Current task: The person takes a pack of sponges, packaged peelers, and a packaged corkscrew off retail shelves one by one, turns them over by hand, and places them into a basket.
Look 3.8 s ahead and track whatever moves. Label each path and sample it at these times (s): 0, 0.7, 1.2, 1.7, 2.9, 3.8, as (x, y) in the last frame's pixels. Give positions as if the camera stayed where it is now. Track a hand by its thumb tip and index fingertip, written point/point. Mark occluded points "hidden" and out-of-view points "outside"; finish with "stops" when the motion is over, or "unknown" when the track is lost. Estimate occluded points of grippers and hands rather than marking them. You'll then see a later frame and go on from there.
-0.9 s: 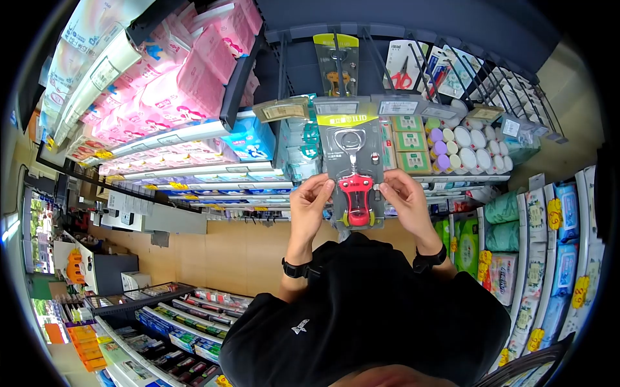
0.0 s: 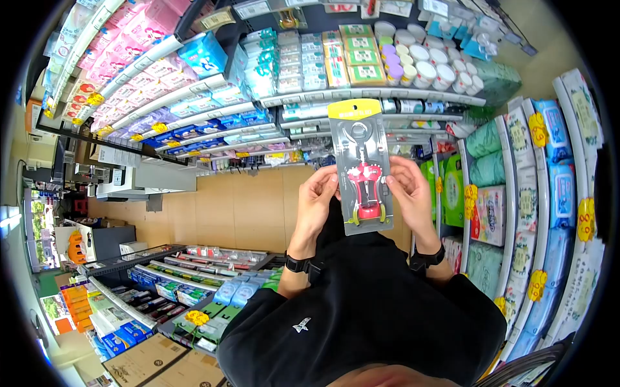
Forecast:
packaged red corkscrew: (361, 166) (401, 216) (401, 214) (400, 212) (406, 212) (403, 226)
left hand: (337, 177)/(344, 168) (391, 220)/(391, 208) (381, 222)/(385, 208) (379, 218)/(382, 205) (379, 213)/(387, 204) (393, 232)/(385, 209)
right hand: (388, 180)/(388, 163) (411, 226)/(405, 218) (423, 229)/(422, 209) (420, 233)/(425, 210) (422, 240)/(429, 214) (417, 239)/(408, 233)

